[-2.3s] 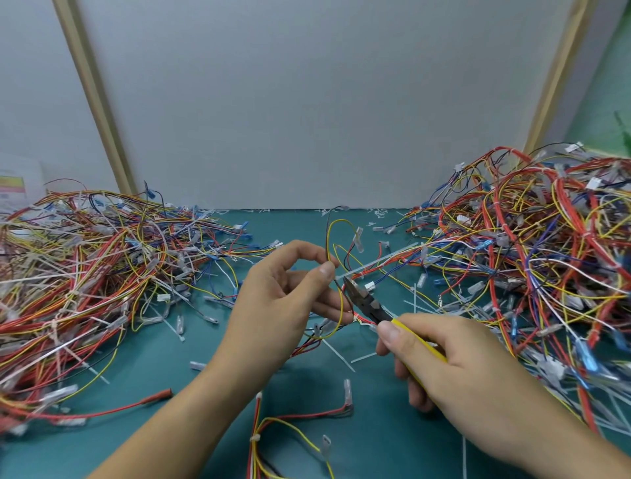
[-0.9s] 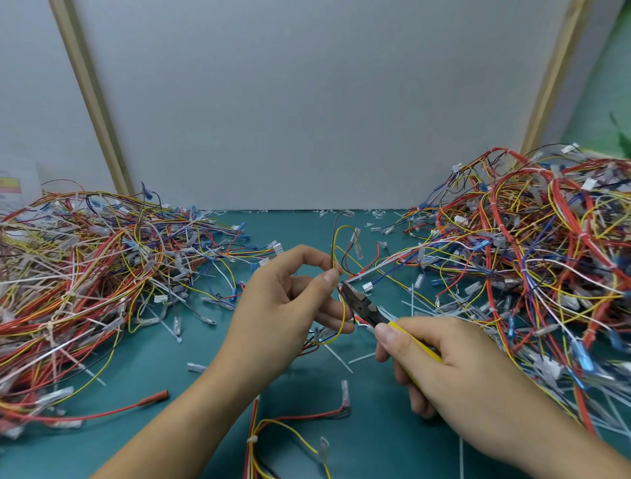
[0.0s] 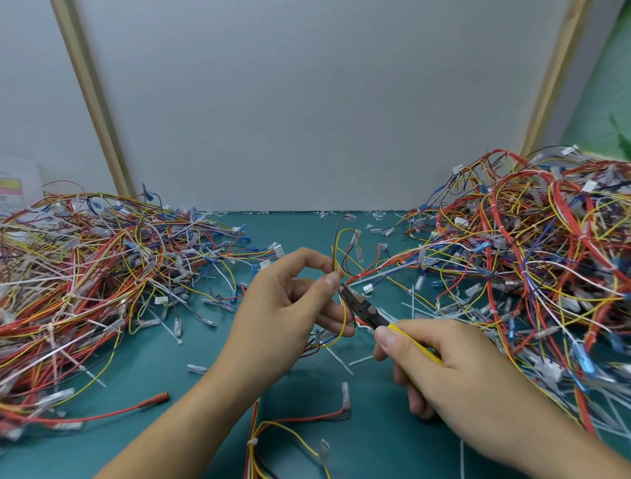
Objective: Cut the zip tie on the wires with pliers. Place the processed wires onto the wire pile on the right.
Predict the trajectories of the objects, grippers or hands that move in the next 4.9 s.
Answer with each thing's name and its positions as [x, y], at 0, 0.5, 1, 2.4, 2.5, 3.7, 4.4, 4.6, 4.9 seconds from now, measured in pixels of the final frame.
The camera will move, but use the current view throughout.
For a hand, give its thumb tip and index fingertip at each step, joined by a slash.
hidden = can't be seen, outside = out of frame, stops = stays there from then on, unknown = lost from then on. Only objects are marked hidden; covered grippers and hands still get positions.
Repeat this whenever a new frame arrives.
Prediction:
yellow-handled cutting pliers: [385, 325] [386, 325] [385, 325] [405, 308] [402, 309] [373, 406] stops
red, yellow and black wire bundle: [301, 351] [302, 351] [303, 351] [289, 368] [289, 368] [30, 327] [306, 246] [319, 204] [305, 177]
left hand: [336, 277]/[339, 285] [338, 278]/[341, 286] [338, 279]/[341, 287] [328, 259]/[290, 294] [301, 234]/[268, 262] outside/[235, 42] [361, 454]/[312, 296] outside/[241, 469] [183, 373]/[188, 374]
right hand: [380, 329]/[394, 360] [379, 330]/[393, 359] [381, 329]/[393, 358] [405, 312]/[403, 343] [403, 309]/[403, 341] [370, 353]/[369, 281] [394, 235]/[420, 296] [438, 187]/[438, 243] [445, 189]/[463, 228]

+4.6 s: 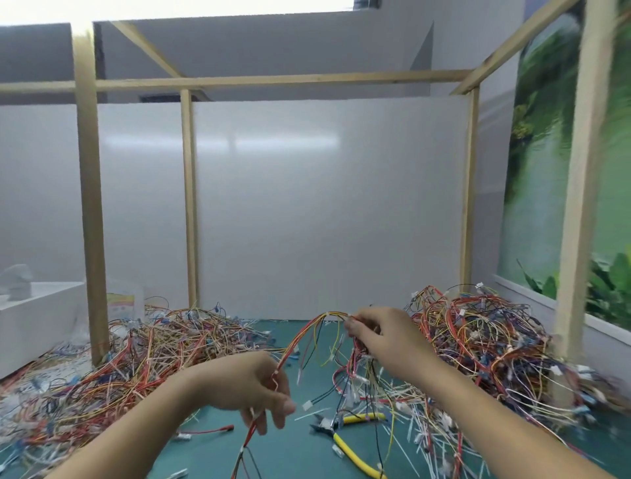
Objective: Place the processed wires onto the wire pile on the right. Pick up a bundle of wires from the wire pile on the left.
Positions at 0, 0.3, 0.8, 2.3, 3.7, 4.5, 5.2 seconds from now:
red multicolor wire bundle with blue terminals: hidden hidden hidden hidden [287, 377] [370, 333] [412, 303]
left hand: [299, 405]/[286, 407] [284, 356]/[280, 364] [315, 263]/[311, 273] [231, 354]/[231, 355] [286, 407]/[283, 407] [250, 356]/[247, 352] [249, 347]/[253, 350]
right hand: [346, 318]/[352, 336] [349, 319]/[358, 331] [317, 305]/[315, 308] [321, 361]/[308, 370] [286, 359]/[283, 374] [353, 292]/[348, 292] [386, 249]/[382, 254]

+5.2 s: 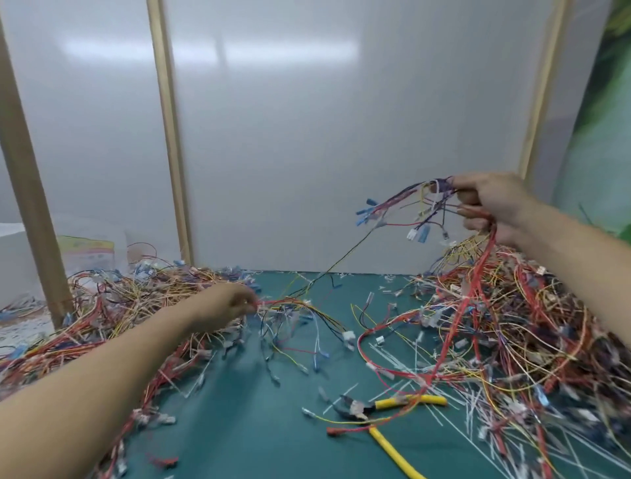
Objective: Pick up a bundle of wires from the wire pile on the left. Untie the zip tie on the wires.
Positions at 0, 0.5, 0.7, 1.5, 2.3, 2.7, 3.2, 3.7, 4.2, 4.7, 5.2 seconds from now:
red multicolor wire bundle with blue terminals: [483, 257] [443, 288] [455, 329] [425, 268] [370, 329] [373, 324] [371, 326] [431, 252] [477, 225] [347, 244] [305, 287]
left hand: [253, 307]/[258, 310] [267, 302]/[257, 309] [281, 318]/[260, 334] [321, 301]/[321, 285] [318, 295]/[316, 281] [296, 299]/[299, 282] [283, 293]/[288, 297] [236, 330]/[246, 300] [252, 263]/[259, 257] [375, 290]/[372, 299] [313, 290]/[318, 294]
right hand: [447, 179]/[443, 186] [381, 240]/[379, 251] [367, 297]/[369, 306] [392, 189]/[382, 194] [311, 296]/[318, 305] [323, 285]/[326, 294] [323, 294]/[329, 311] [389, 189]/[387, 198] [454, 153]/[451, 160] [331, 199]/[320, 198] [353, 366]/[351, 375]

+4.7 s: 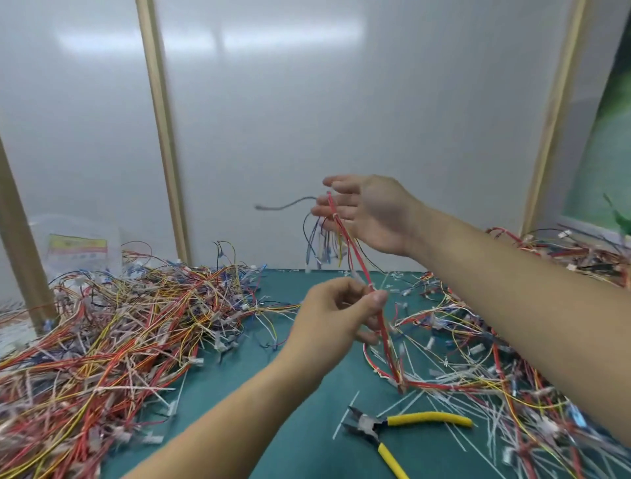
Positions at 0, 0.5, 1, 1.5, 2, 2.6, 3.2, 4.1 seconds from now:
red multicolor wire bundle with blue terminals: [350, 242] [304, 290] [324, 268] [305, 277] [325, 297] [328, 307] [328, 304] [322, 308]
left hand: [382, 295]/[380, 304] [312, 294]/[318, 299] [366, 352]/[378, 354] [329, 315]/[346, 317] [361, 341]/[375, 352] [361, 350]/[353, 366] [353, 345]/[357, 358] [344, 353]/[350, 362]
right hand: [332, 192]/[320, 190] [359, 381]/[355, 392] [350, 289]/[346, 299] [393, 313]/[391, 298] [373, 360]/[374, 349] [377, 363]/[376, 363] [382, 351]/[379, 351] [377, 366]/[367, 359]

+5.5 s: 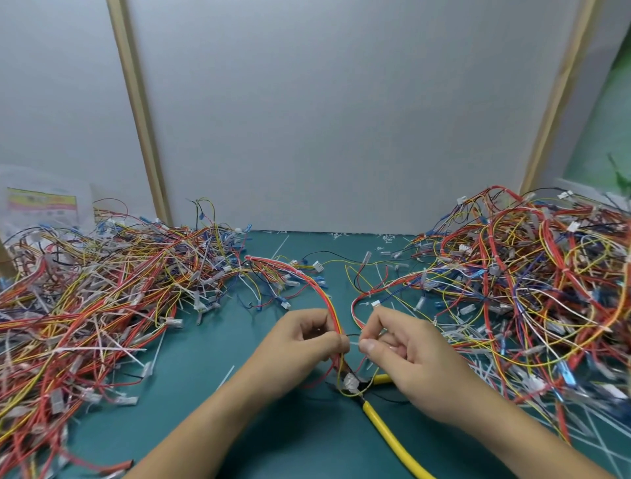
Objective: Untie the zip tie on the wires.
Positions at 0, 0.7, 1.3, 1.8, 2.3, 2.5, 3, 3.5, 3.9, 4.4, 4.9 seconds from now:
red multicolor wire bundle with blue terminals: [317, 288] [343, 321] [353, 338] [351, 342] [359, 350] [361, 360] [362, 357] [357, 357] [359, 357] [359, 358] [346, 363]
left hand: [347, 342]/[341, 349] [353, 323]/[346, 333] [364, 346]/[355, 350] [354, 350]/[350, 353] [333, 294]/[331, 321] [326, 303]/[317, 319] [362, 335]/[359, 340] [359, 329]/[355, 328] [366, 332]/[356, 336] [366, 331]/[355, 343] [351, 343]/[341, 355]
right hand: [362, 340]/[372, 354] [376, 315]/[369, 304] [364, 338]/[370, 357] [362, 337]/[385, 366] [369, 344]/[399, 364] [375, 353]/[403, 369] [374, 316]/[367, 311] [371, 312]/[378, 319] [366, 331]/[374, 332] [366, 326]/[372, 339] [361, 337]/[379, 355]

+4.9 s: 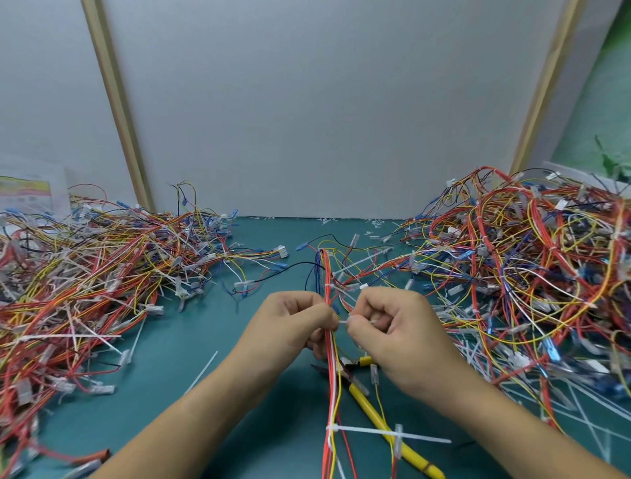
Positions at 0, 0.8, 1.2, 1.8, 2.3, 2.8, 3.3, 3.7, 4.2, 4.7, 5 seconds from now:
red multicolor wire bundle with blue terminals: [331, 346] [329, 350] [338, 356] [335, 355] [337, 357] [312, 360] [314, 354] [319, 362] [313, 362] [354, 355] [337, 372]
left hand: [336, 325]/[325, 337] [326, 299]/[331, 312] [337, 306]/[347, 313] [341, 317]/[335, 331] [330, 308]/[336, 332] [339, 324]/[333, 287] [338, 302]/[330, 276] [346, 313]/[335, 275] [339, 309]/[332, 274] [236, 270]/[258, 270] [264, 260]/[283, 259]
right hand: [347, 319]/[365, 337] [346, 342]/[358, 352] [354, 306]/[353, 317] [347, 313]/[355, 328] [351, 317]/[354, 331] [330, 320]/[322, 330] [365, 281]/[365, 292] [354, 297]/[355, 307] [353, 301]/[365, 323] [381, 281]/[385, 299] [366, 294]/[373, 311]

